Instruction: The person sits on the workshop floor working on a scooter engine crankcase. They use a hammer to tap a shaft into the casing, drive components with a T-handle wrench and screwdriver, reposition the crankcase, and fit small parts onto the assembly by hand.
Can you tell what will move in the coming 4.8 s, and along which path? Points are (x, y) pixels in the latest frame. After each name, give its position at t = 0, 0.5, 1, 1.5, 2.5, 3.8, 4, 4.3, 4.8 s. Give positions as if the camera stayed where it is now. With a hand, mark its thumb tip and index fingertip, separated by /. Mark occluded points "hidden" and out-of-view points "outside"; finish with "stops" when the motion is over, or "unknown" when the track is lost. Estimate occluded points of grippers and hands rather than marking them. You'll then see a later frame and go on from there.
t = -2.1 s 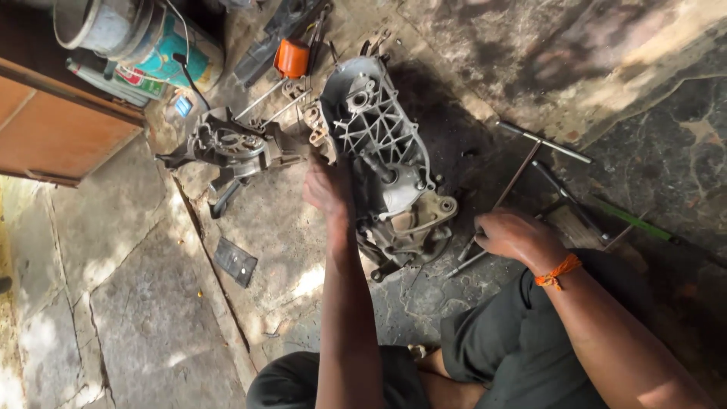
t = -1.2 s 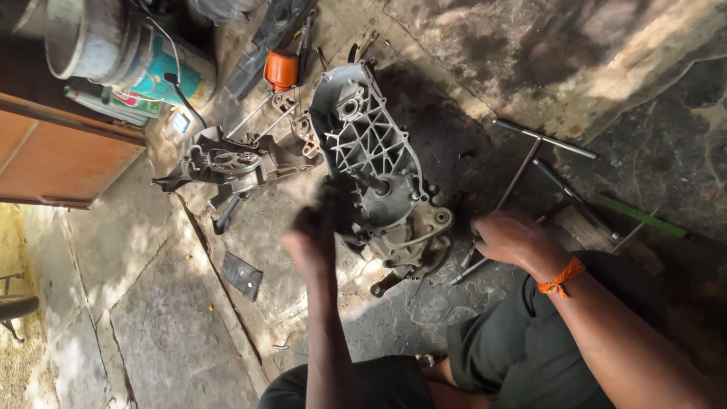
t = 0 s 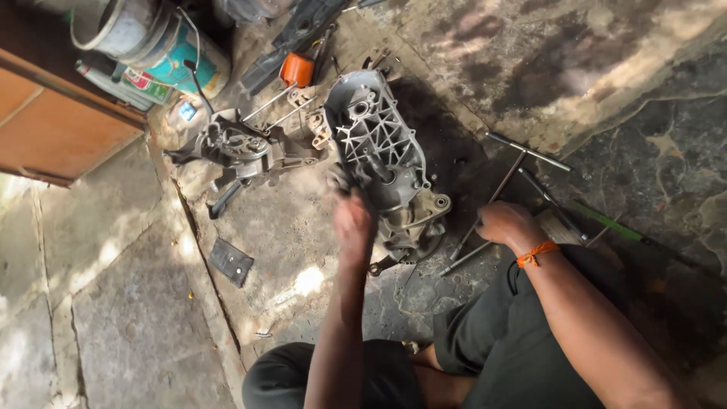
long grey scooter crankcase: (381, 161) (381, 161) (381, 161) (381, 161) (381, 161) (381, 161) (381, 161) (382, 140) (369, 157)
dirty grey rag: (346, 182) (347, 275) (283, 266) (205, 273) (285, 264) (289, 268) (274, 266) stops
green hacksaw blade: (630, 234) (630, 234) (630, 234) (668, 224) (487, 243) (444, 254) (466, 122) (429, 111) (401, 115)
left hand: (357, 200)/(347, 193) (364, 280)/(369, 275) (283, 250)/(280, 258) (237, 222)/(245, 223) (336, 230)/(327, 237) (342, 225)/(325, 226) (368, 216)/(345, 208) (392, 212)/(344, 199) (378, 223)/(355, 196)
right hand: (478, 227)/(485, 224) (505, 219)/(513, 212) (599, 177)/(618, 177) (678, 235)/(706, 224) (478, 188)/(473, 194) (424, 190)/(418, 176) (458, 108)/(448, 107) (435, 126)/(442, 138) (415, 163)/(431, 165)

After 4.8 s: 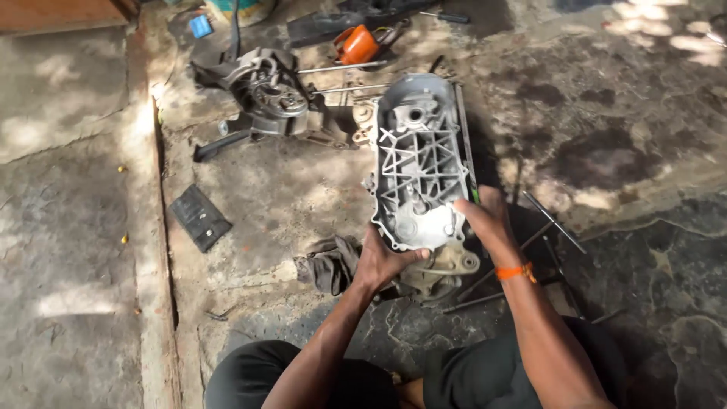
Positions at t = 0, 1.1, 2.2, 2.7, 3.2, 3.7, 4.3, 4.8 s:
long grey scooter crankcase: (423, 180) (458, 200) (422, 177) (426, 176) (426, 164) (429, 155) (436, 204) (490, 198)
green hacksaw blade: (468, 153) (465, 233) (479, 259) (469, 255) (510, 148) (486, 147) (570, 166) (585, 173)
left hand: (431, 252)/(390, 211) (385, 220)/(360, 210) (377, 216)/(362, 205) (382, 216)/(360, 199) (377, 216)/(356, 202) (341, 216)/(351, 209) (318, 220)/(338, 217) (296, 228)/(325, 250)
right hand: (459, 202)/(469, 209) (449, 258)/(444, 241) (474, 252)/(456, 235) (466, 250)/(459, 227) (494, 142)/(483, 140) (491, 83)/(489, 83) (557, 148)/(555, 148) (548, 173)/(562, 154)

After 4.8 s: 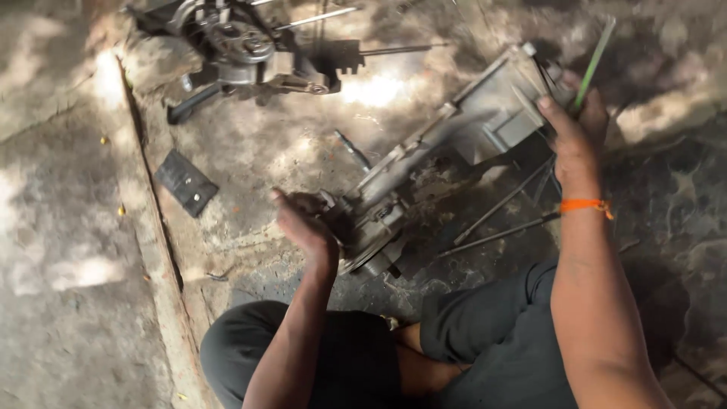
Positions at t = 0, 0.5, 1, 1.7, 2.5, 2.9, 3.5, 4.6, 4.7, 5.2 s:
long grey scooter crankcase: (449, 148) (483, 125) (469, 101) (445, 78) (445, 87) (456, 74) (440, 82) (449, 93) (447, 93) (485, 93)
dirty grey rag: (300, 223) (300, 223) (300, 223) (300, 223) (341, 222) (388, 260) (392, 299) (329, 190) (331, 195) (300, 252)
green hacksaw blade: (579, 102) (625, 93) (435, 251) stops
left hand: (270, 195)/(305, 213) (287, 142)/(322, 170) (297, 88)/(327, 125) (319, 78)/(306, 103) (332, 85)/(331, 108) (342, 93)/(334, 109) (340, 100)/(337, 108) (383, 94)/(378, 80) (398, 97)/(387, 77) (449, 87)/(442, 99)
right hand: (544, 106)/(565, 79) (583, 91)/(604, 73) (602, 62)/(611, 49) (453, 250)/(454, 251) (346, 231)/(338, 223) (404, 273)/(391, 253) (404, 290)/(402, 282) (410, 288)/(388, 256) (403, 268)/(388, 233) (338, 282)/(337, 274)

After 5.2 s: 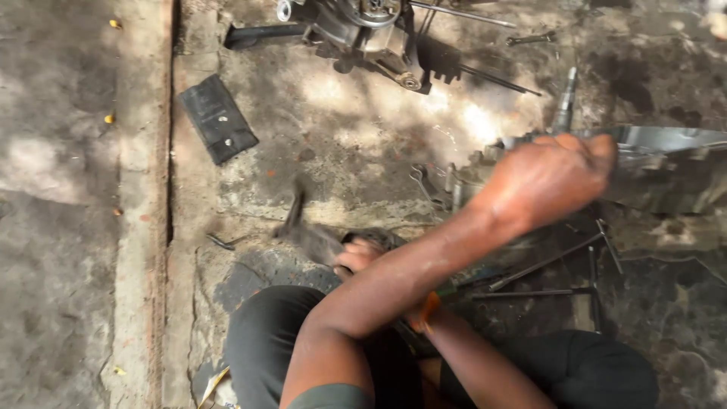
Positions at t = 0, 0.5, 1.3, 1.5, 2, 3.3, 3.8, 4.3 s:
long grey scooter crankcase: (619, 170) (620, 167) (609, 168) (617, 167) (620, 173) (613, 182) (594, 175) (599, 169)
dirty grey rag: (335, 244) (424, 296) (428, 260) (481, 264) (477, 299) (552, 301) (367, 245) (409, 315)
silver T-handle wrench: (554, 259) (554, 259) (554, 259) (554, 259) (554, 259) (617, 253) (598, 254) (598, 254)
dark T-handle wrench: (537, 293) (537, 293) (537, 293) (537, 293) (566, 301) (551, 332) (566, 308) (566, 308)
left hand: (580, 145)/(565, 152) (557, 146)/(556, 142) (565, 148)/(557, 151) (578, 148)/(566, 147) (577, 154)/(566, 151) (573, 150)/(569, 152) (553, 140)/(563, 130) (569, 127)/(575, 112)
right hand: (339, 277)/(339, 268) (414, 297)/(432, 259) (416, 247)/(421, 239) (475, 275)/(472, 261) (479, 301)/(473, 293) (590, 293)/(588, 292) (391, 287)/(390, 264) (409, 321)/(404, 290)

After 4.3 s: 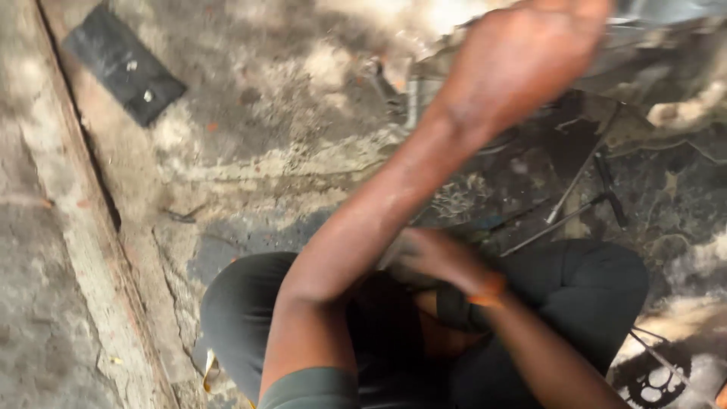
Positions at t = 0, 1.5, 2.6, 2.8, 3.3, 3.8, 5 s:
long grey scooter crankcase: (608, 51) (565, 71) (570, 60) (575, 53) (596, 53) (579, 49) (568, 55)
dirty grey rag: (403, 259) (527, 149) (509, 132) (568, 149) (532, 131) (555, 117) (490, 114)
left hand: outside (462, 64)/(433, 89) (476, 47)/(434, 67) (478, 46)/(437, 67) (487, 28)/(451, 59) (475, 23)/(439, 48) (471, 29)/(434, 47)
right hand: (405, 260)/(396, 229) (546, 129)/(541, 123) (554, 141)/(559, 143) (606, 175)/(614, 153) (469, 201)/(477, 198) (497, 121)/(551, 86) (478, 126)/(486, 121)

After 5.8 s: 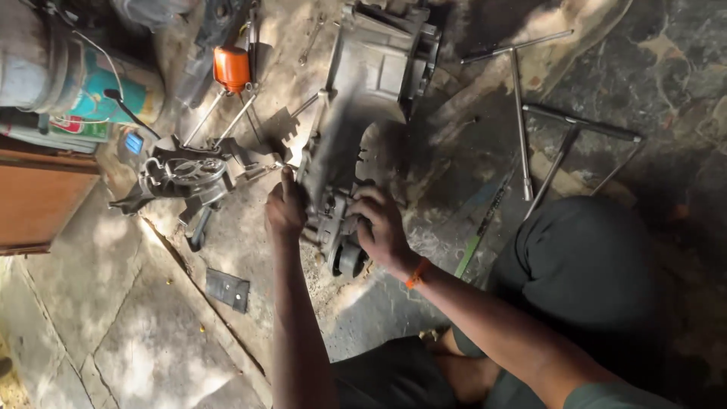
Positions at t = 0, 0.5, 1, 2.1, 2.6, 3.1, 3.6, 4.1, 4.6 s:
long grey scooter crankcase: (358, 125) (362, 133) (354, 128) (359, 135) (355, 125) (357, 125) (354, 123) (339, 125) (332, 125)
dirty grey rag: (361, 210) (376, 203) (362, 198) (360, 176) (372, 154) (358, 150) (371, 163) (337, 193) (353, 152)
left hand: (279, 168)/(304, 204) (288, 171)/(305, 195) (279, 167)/(286, 192) (286, 177)/(309, 206) (281, 171)/(292, 194) (281, 169)/(293, 196) (281, 172)/(306, 209) (274, 167)/(298, 198) (275, 159)/(301, 177)
right hand: (366, 211)/(357, 208) (378, 210)/(367, 200) (363, 199)/(355, 196) (360, 177)/(354, 171) (366, 170)/(365, 165) (347, 171)/(344, 171) (366, 175)/(365, 173) (323, 269)/(310, 247) (355, 148)/(359, 140)

